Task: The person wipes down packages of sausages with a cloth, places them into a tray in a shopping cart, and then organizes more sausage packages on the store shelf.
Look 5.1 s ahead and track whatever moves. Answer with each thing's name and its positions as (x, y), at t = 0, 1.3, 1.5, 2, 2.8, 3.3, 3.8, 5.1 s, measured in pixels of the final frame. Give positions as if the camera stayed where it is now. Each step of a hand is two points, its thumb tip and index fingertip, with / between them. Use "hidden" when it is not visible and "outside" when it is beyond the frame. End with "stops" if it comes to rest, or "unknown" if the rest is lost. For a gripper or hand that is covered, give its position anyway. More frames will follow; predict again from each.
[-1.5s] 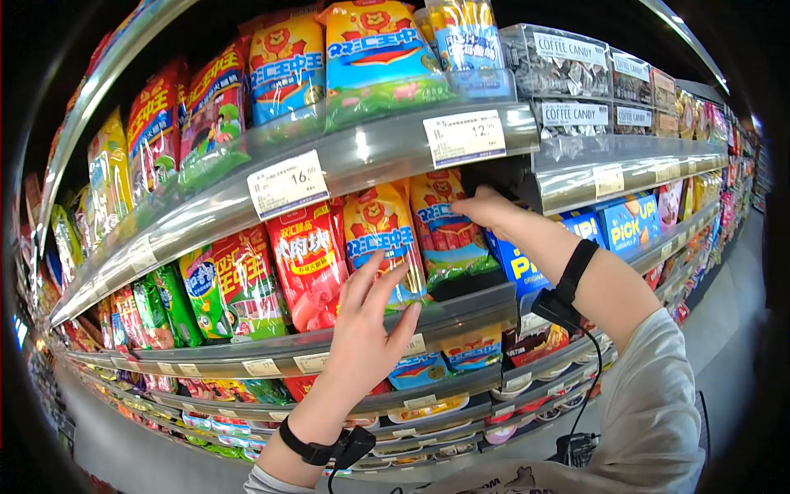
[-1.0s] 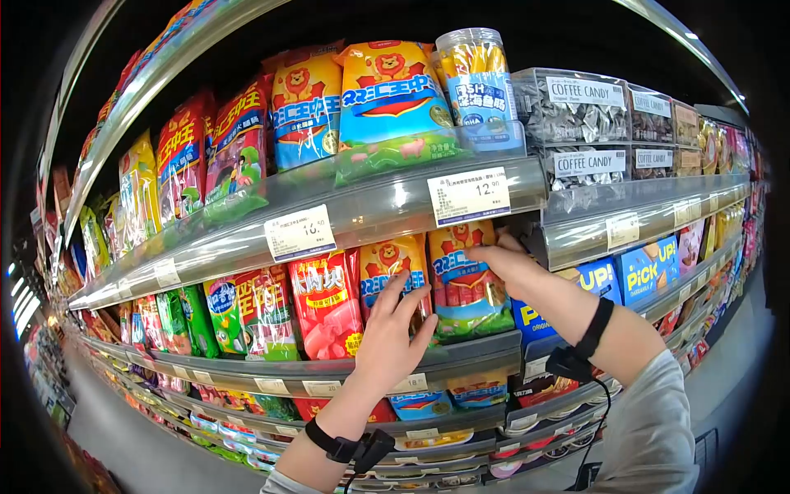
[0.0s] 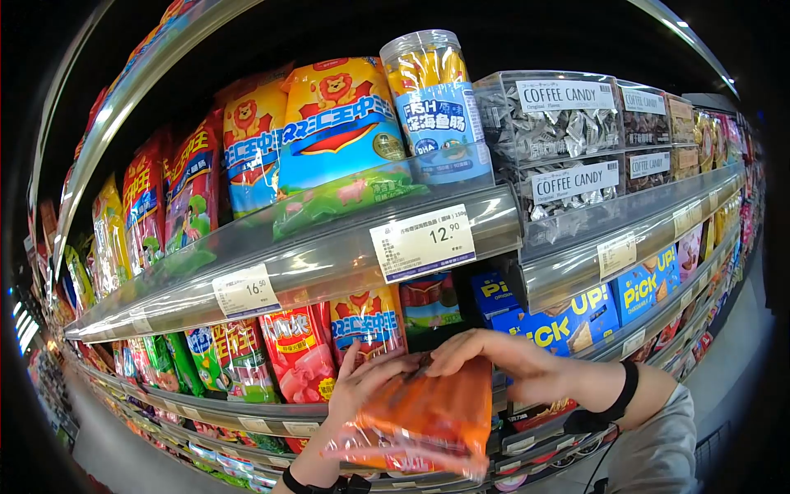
orange and blue sausage pack with lion: (422, 414) (434, 406) (431, 412) (403, 395) (412, 416) (415, 418) hidden (443, 319)
second orange and blue sausage pack with lion: (430, 303) (429, 307) (431, 307) (446, 306) (410, 342) (402, 342) hidden hidden
left hand: (409, 391)/(411, 362) (395, 387)/(410, 359) (398, 390)/(411, 359) (411, 391)/(364, 314) (418, 383)/(422, 354) (420, 371)/(421, 339) unknown
right hand: (505, 393)/(449, 373) (441, 301)/(437, 265) (442, 305)/(446, 264) (467, 342)/(457, 298) (454, 285)/(446, 277) (426, 280)/(420, 276) (473, 304)/(464, 302) (467, 294)/(469, 272)

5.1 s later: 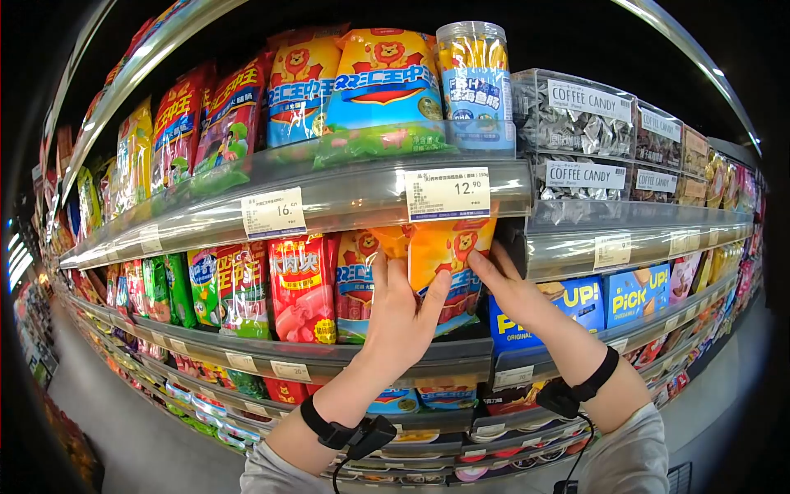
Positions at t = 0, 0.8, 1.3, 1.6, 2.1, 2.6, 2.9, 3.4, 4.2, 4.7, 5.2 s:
orange and blue sausage pack with lion: (449, 272) (446, 280) (431, 282) (391, 304) (391, 304) (391, 304) (391, 304) (391, 304) (443, 288) (438, 292) (448, 280)
left hand: (441, 284)/(415, 247) (423, 255)/(401, 227) (374, 335)/(372, 310) (387, 361)/(371, 329) (383, 369)/(367, 331) (385, 369)/(369, 333) (373, 360)/(357, 327) (367, 353)/(359, 328) (423, 379)/(417, 338) (416, 382)/(414, 341) (340, 411)/(335, 376)
right hand: (473, 257)/(476, 241) (462, 259)/(474, 234) (443, 311)/(467, 283) (368, 264)/(366, 233) (335, 225)/(339, 212) (344, 230)/(351, 210) (332, 232)/(337, 218) (341, 225)/(344, 214) (419, 251)/(427, 215) (414, 266)/(420, 215) (375, 382)/(369, 349)

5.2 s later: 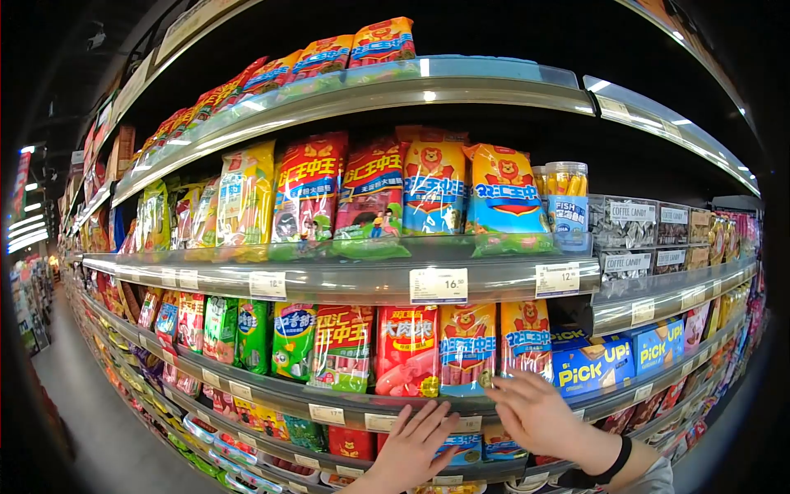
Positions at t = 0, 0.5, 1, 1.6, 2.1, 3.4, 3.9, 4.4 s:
left hand: (452, 447)/(456, 416) (412, 443)/(396, 400) (420, 428)/(400, 394) (420, 425)/(399, 397) (418, 425)/(400, 398) (414, 426)/(398, 398) stops
right hand: (498, 413)/(493, 389) (461, 444)/(478, 404) (526, 421)/(535, 388) (523, 424)/(536, 391) stops

